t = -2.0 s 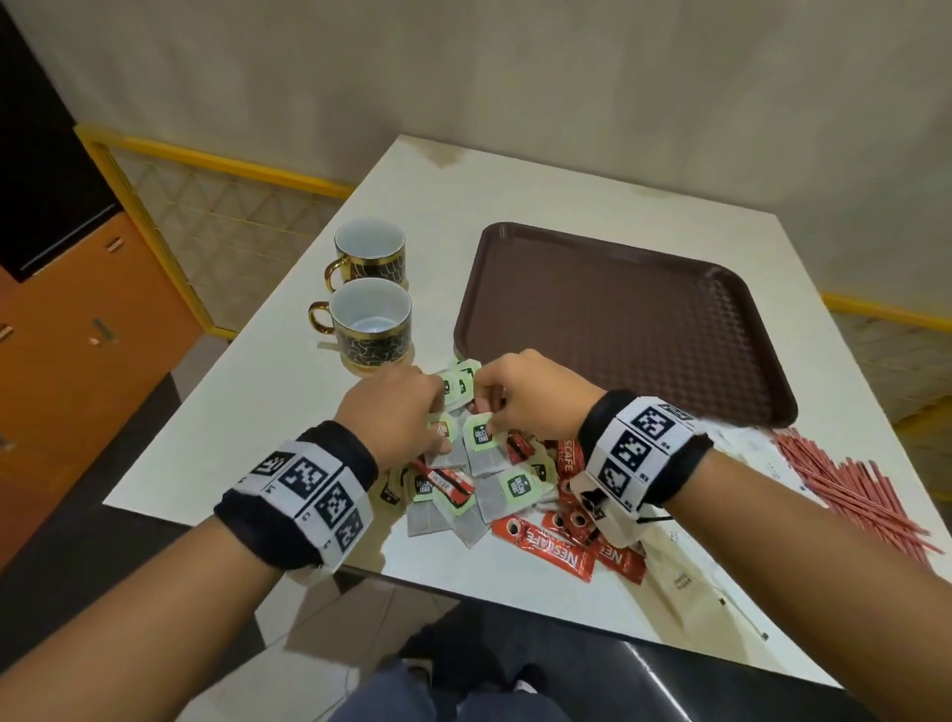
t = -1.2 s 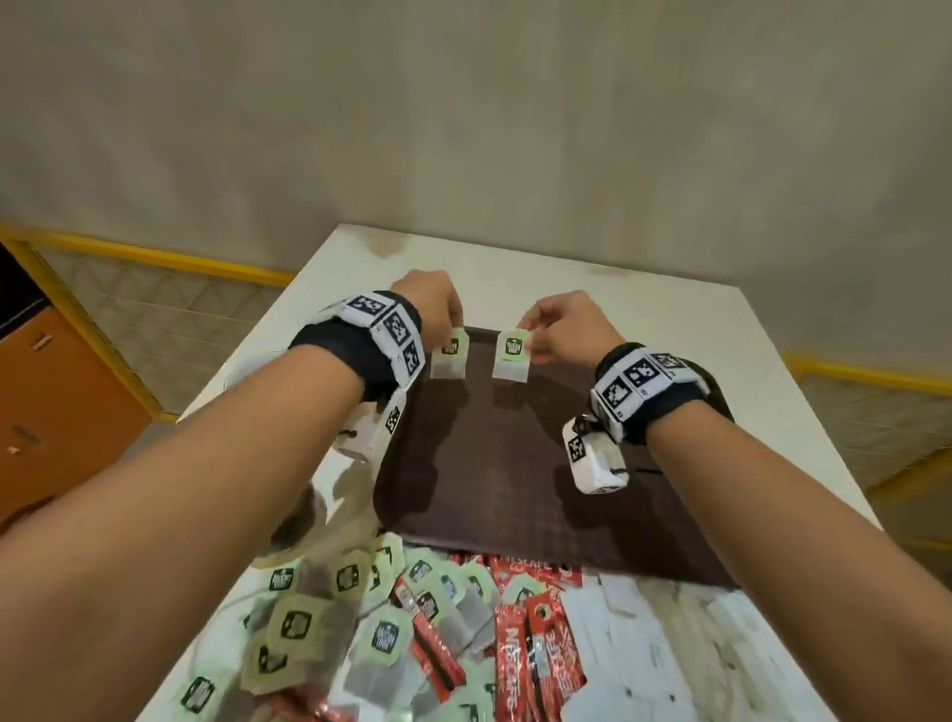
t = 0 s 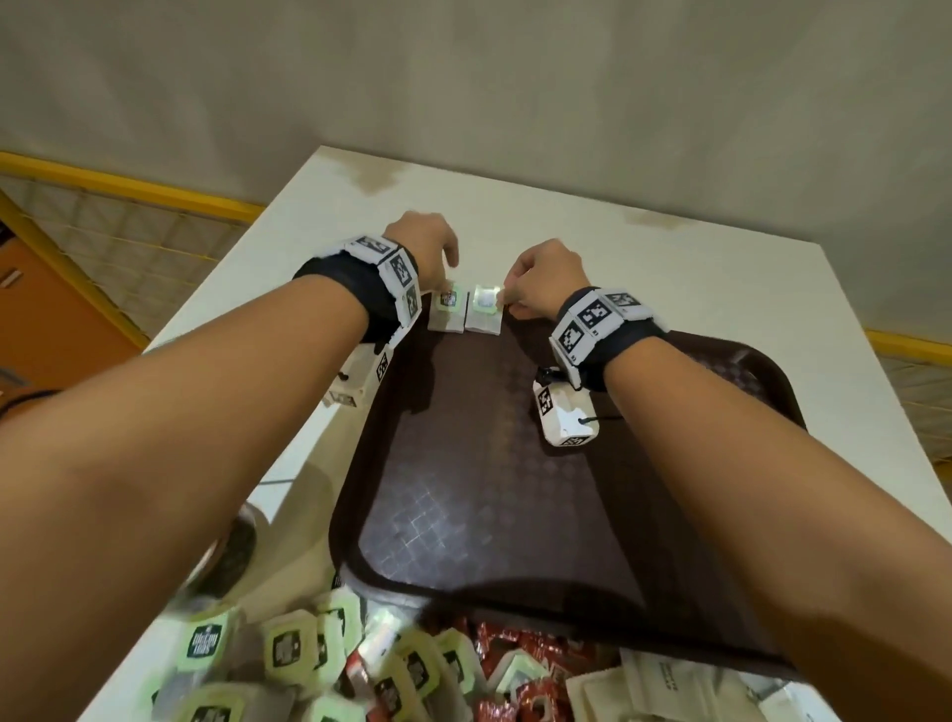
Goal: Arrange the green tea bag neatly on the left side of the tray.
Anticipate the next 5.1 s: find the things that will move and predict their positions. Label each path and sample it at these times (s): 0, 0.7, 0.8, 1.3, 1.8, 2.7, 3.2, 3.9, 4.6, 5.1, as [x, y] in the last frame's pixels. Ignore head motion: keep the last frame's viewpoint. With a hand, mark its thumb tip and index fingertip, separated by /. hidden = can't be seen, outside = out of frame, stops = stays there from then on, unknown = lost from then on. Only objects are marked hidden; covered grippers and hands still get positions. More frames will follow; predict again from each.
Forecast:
green tea bag: [448, 307] [437, 324] [437, 324] [437, 324] [437, 324] hidden hidden hidden hidden hidden
green tea bag: [485, 308] [475, 326] [475, 326] [475, 326] [475, 326] hidden hidden hidden hidden hidden
green tea bag: hidden hidden hidden [323, 653] [394, 474] [446, 314] [447, 311] [417, 361] [417, 361] hidden
green tea bag: hidden hidden hidden [375, 592] [507, 387] [485, 319] [483, 314] stops
green tea bag: hidden hidden hidden hidden hidden hidden hidden hidden [397, 555] [450, 331]
green tea bag: hidden hidden hidden hidden hidden hidden hidden [397, 710] [500, 515] [490, 344]
left hand: [446, 290]/[450, 267] [316, 624]/[324, 605] [329, 642]/[326, 628] [314, 642]/[300, 661] [392, 460]/[370, 479] [435, 299]/[435, 289] [429, 282]/[427, 263] [334, 673]/[345, 637] [384, 564]/[366, 562] [423, 305]/[438, 299]
right hand: [502, 305]/[508, 299] [353, 606]/[362, 609] [345, 611]/[357, 606] [368, 605]/[370, 607] [519, 381]/[511, 371] [489, 317]/[492, 300] [495, 309]/[500, 287] [392, 700]/[419, 643] [514, 493]/[519, 491] [503, 339]/[510, 329]

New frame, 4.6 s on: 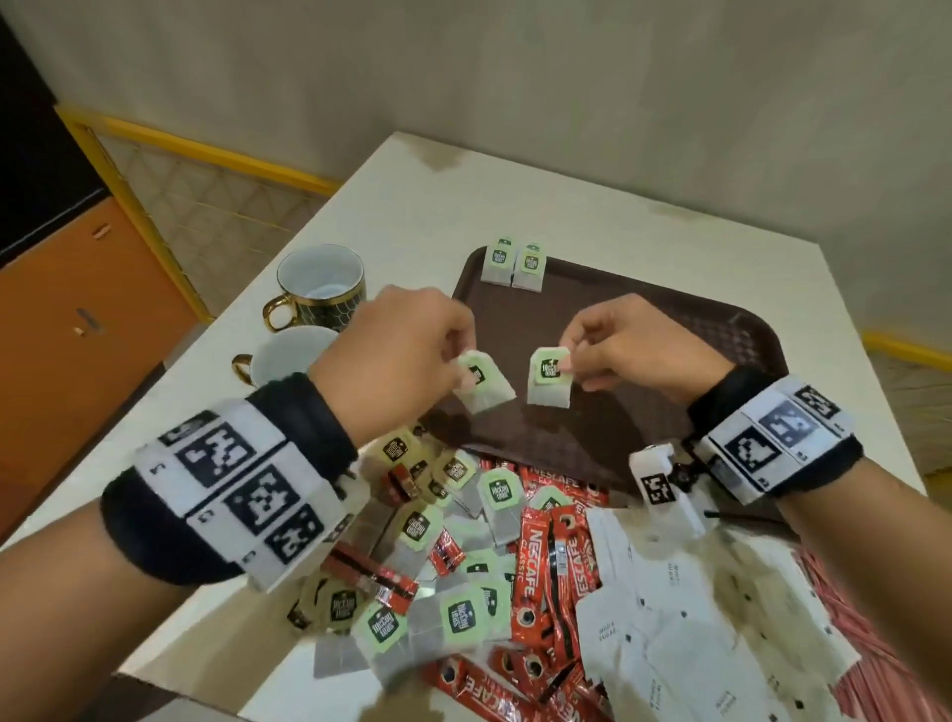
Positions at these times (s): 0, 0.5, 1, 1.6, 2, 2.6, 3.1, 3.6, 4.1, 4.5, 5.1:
green tea bag: [482, 383] [504, 275] [495, 277] [497, 271] [497, 271] [497, 271] [497, 271] hidden hidden hidden hidden
green tea bag: [550, 377] [537, 284] [529, 279] [530, 279] [530, 279] [530, 279] [530, 279] hidden hidden hidden hidden
green tea bag: hidden hidden hidden hidden hidden [467, 477] [493, 298] [492, 279] [494, 279] [494, 272] [502, 267]
green tea bag: hidden hidden hidden hidden [502, 500] [505, 509] [554, 303] [531, 287] [526, 285] [525, 276] [519, 275]
left hand: [478, 379]/[470, 368] [487, 249]/[497, 248] [490, 254]/[501, 251] [496, 234]/[510, 231] [455, 452]/[462, 448] [477, 491]/[450, 443] [488, 276]/[492, 266] [486, 271]/[492, 260] [488, 260]/[487, 250] [480, 255]/[487, 248] [499, 293]/[488, 272]
right hand: [560, 366]/[563, 365] [547, 284]/[554, 274] [538, 280]/[547, 270] [557, 272]/[566, 266] [517, 463]/[511, 460] [508, 511]/[512, 482] [571, 302]/[561, 290] [547, 290]/[550, 275] [541, 284]/[544, 272] [546, 264]/[544, 261] [516, 297]/[532, 279]

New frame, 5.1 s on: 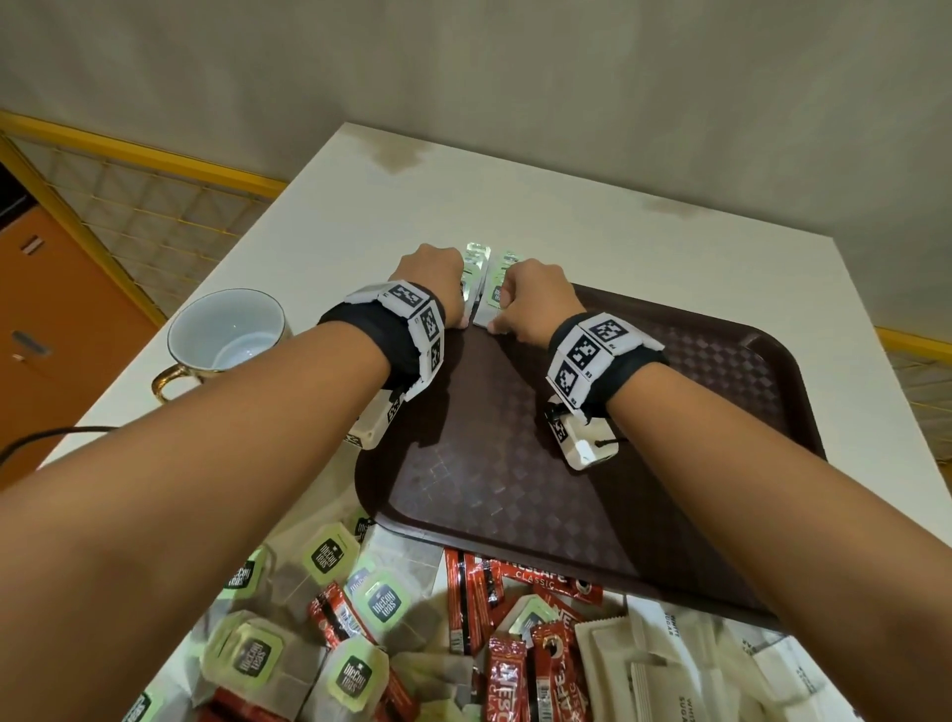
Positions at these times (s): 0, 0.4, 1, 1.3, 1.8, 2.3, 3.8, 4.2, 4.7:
green tea bag: [467, 295] [466, 294] [468, 287] [472, 293] [431, 337] [431, 337] hidden hidden hidden
green tea bag: hidden hidden hidden hidden [385, 610] [406, 615] [493, 313] stops
left hand: [467, 325]/[451, 300] [475, 324]/[447, 298] [469, 324]/[448, 298] [470, 320]/[457, 298] [343, 599]/[345, 575] [328, 572]/[340, 528] [454, 297]/[463, 275] [454, 286]/[458, 245] [423, 263]/[438, 265]
right hand: [487, 329]/[505, 305] [526, 282]/[536, 277] [541, 271]/[530, 280] [547, 267]/[539, 255] [386, 614]/[409, 580] [422, 600]/[419, 597] [519, 313]/[517, 302] [531, 285]/[529, 277] [539, 276]/[532, 276]

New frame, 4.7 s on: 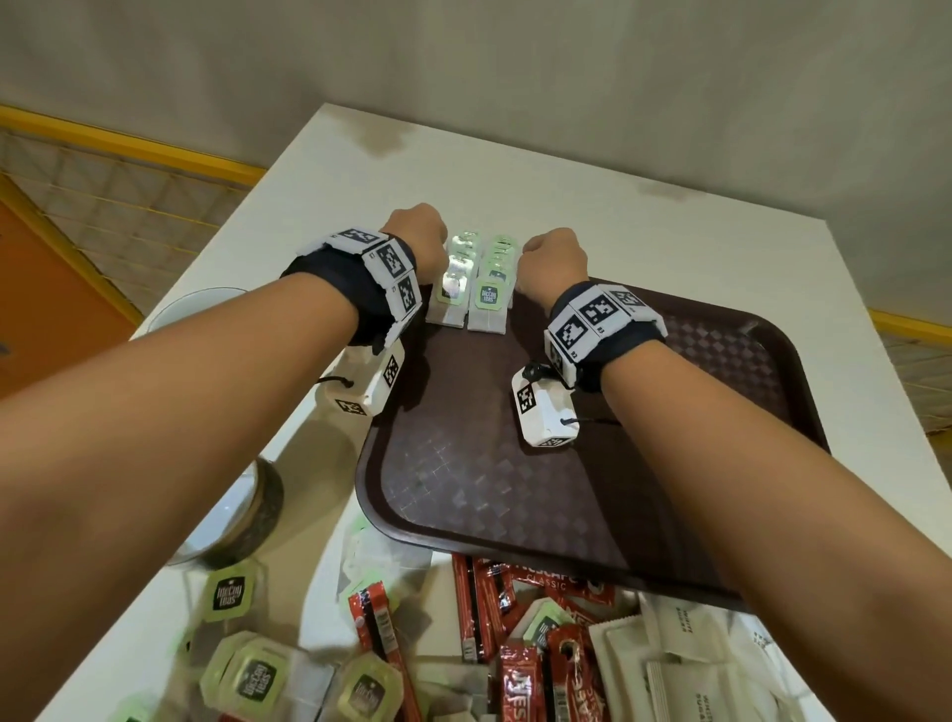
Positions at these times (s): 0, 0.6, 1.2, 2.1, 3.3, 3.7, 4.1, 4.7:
green tea bag: [448, 301] [452, 300] [454, 299] [396, 385] hidden hidden hidden hidden
green tea bag: [488, 304] [485, 302] [486, 301] [441, 390] hidden hidden hidden hidden
green tea bag: hidden hidden [280, 674] [316, 624] [444, 319] [452, 308] [444, 315] [444, 315]
green tea bag: hidden hidden [371, 696] [383, 646] [494, 319] [486, 311] [486, 321] [486, 321]
green tea bag: hidden hidden hidden hidden [238, 608] [238, 608] [238, 608] [257, 604]
left hand: [415, 254]/[433, 256] [451, 328]/[424, 291] [446, 326]/[430, 279] outside/[262, 655] [449, 301]/[452, 288] [453, 281]/[464, 275] [438, 269]/[463, 266] [205, 656]/[186, 664]
right hand: [537, 265]/[529, 265] [472, 321]/[501, 302] [499, 323]/[510, 307] [353, 719]/[377, 671] [514, 313]/[505, 302] [506, 304]/[502, 292] [505, 308]/[513, 298] [274, 630]/[298, 581]

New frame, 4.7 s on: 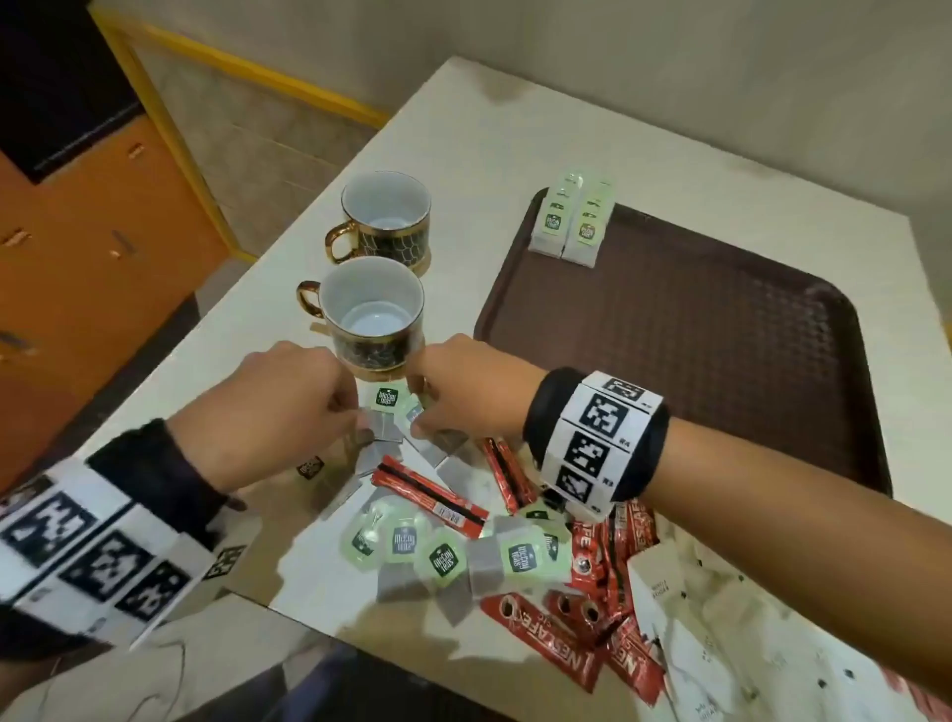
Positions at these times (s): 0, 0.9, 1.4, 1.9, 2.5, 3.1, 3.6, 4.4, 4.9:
green tea bag: [400, 400] [448, 376] [559, 235] [547, 243] [548, 241] [548, 241] [548, 241] hidden hidden
green tea bag: [416, 420] [605, 269] [599, 247] [581, 252] [582, 254] [582, 254] [582, 254] [582, 254] hidden
green tea bag: hidden hidden [346, 454] [346, 454] [346, 454] [353, 449] [405, 439] [546, 249] [543, 249]
green tea bag: hidden hidden hidden hidden hidden hidden [539, 384] [622, 300] [589, 261]
left hand: [373, 414]/[355, 422] [451, 390]/[453, 378] [567, 218]/[568, 207] [545, 235]/[557, 221] [585, 165]/[596, 148] [352, 472]/[374, 415] [413, 436]/[400, 425] [558, 225]/[552, 231] unknown
right hand: [410, 421]/[426, 397] [622, 262]/[616, 257] [619, 248]/[618, 233] [605, 248]/[603, 240] [578, 251]/[583, 233] [461, 478]/[442, 461] [527, 385]/[558, 385] [625, 286]/[614, 272] [596, 249]/[596, 235]

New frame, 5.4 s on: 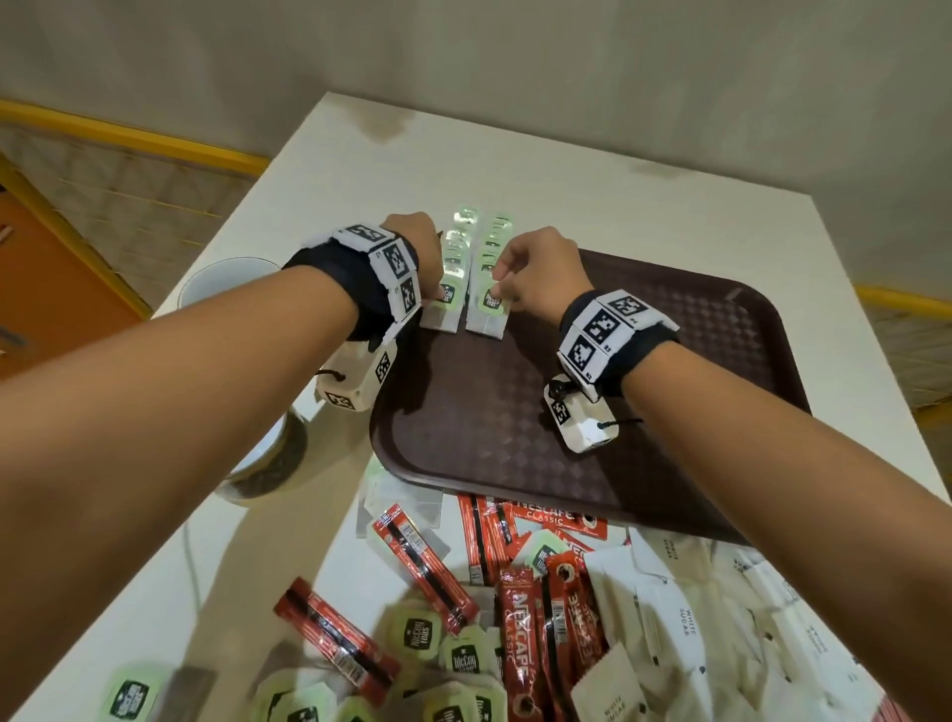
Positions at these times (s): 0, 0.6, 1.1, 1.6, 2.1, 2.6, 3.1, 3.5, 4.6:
green tea bag: hidden hidden hidden outside outside outside [305, 559] [444, 313] hidden
green tea bag: hidden hidden hidden hidden hidden [419, 622] [514, 368] [499, 321] hidden
left hand: [450, 303]/[434, 283] [436, 301]/[439, 293] [446, 315]/[455, 309] [460, 282]/[476, 285] [232, 678]/[243, 640] outside/[298, 683] [321, 559]/[321, 554] [447, 288]/[459, 277] [459, 437]/[467, 429]
right hand: [497, 294]/[501, 286] [491, 324]/[476, 319] [498, 330]/[475, 331] [500, 350]/[471, 353] [404, 640]/[407, 617] [415, 608]/[413, 599] [528, 359]/[528, 351] [513, 315]/[513, 302] [479, 489]/[487, 500]

